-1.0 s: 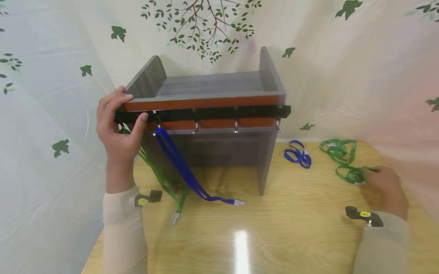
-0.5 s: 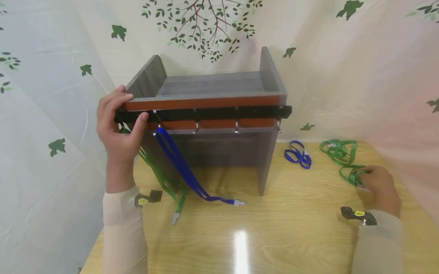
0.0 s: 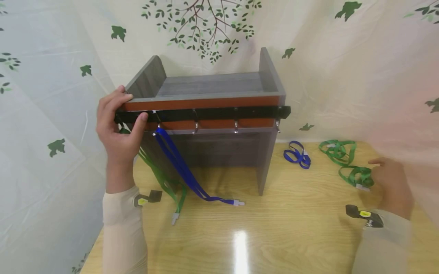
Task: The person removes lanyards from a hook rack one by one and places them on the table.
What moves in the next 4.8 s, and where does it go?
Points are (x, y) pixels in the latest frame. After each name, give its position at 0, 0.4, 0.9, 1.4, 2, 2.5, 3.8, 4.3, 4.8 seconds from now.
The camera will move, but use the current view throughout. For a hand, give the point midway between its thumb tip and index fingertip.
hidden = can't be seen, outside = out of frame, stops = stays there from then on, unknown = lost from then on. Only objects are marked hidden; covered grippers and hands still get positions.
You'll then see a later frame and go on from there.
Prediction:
blue lanyard: (187, 174) (187, 174) (187, 174) (187, 174) (187, 174) (187, 174) (187, 174) (166, 151) (179, 171)
right hand: (375, 167) (383, 147) (377, 137) (364, 138) (319, 153) (277, 170) (180, 186) (179, 174) (185, 172)

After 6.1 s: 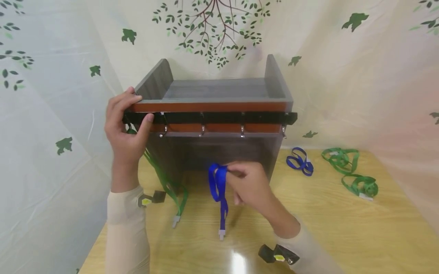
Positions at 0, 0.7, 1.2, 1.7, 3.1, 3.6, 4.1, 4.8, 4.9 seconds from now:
blue lanyard: (219, 189) (233, 196) hidden (296, 187) (316, 173) (315, 186) stops
right hand: (221, 172) (229, 187) (258, 196) (297, 181) (323, 169) (325, 183) (323, 188) unknown

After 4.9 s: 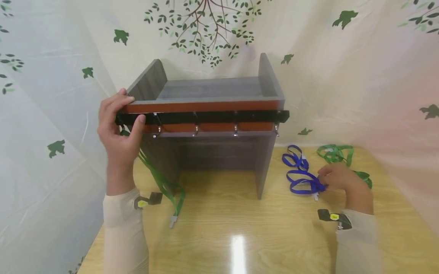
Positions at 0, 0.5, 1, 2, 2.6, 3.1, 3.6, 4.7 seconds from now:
green lanyard: (160, 182) (160, 182) (160, 182) (160, 182) (160, 182) (160, 182) (160, 182) (149, 170)
left hand: (138, 106) (138, 106) (138, 106) (127, 106) (121, 104) (121, 106) (120, 104) (115, 108)
right hand: (319, 178) (310, 183) (311, 182) (299, 178) (264, 185) (222, 204) (180, 191) (133, 163)

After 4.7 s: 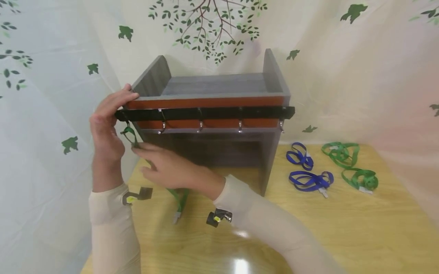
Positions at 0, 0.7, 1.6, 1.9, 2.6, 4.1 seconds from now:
green lanyard: (154, 167) (158, 168) (174, 182) (179, 181) (187, 181) (251, 176)
left hand: (120, 105) (116, 104) (135, 102) (135, 103) (136, 106) (137, 106)
right hand: (137, 159) (151, 159) (169, 169) (172, 171) (184, 194) (264, 168)

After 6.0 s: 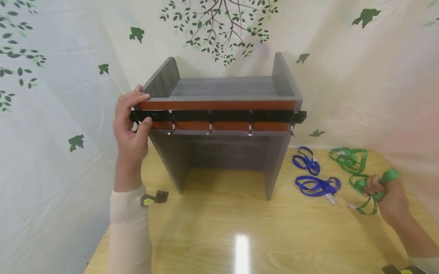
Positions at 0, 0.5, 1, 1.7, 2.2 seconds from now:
green lanyard: (374, 195) (366, 213) (357, 204) (352, 198) (352, 199)
right hand: (385, 180) (358, 200) (354, 206) (352, 197) (356, 200)

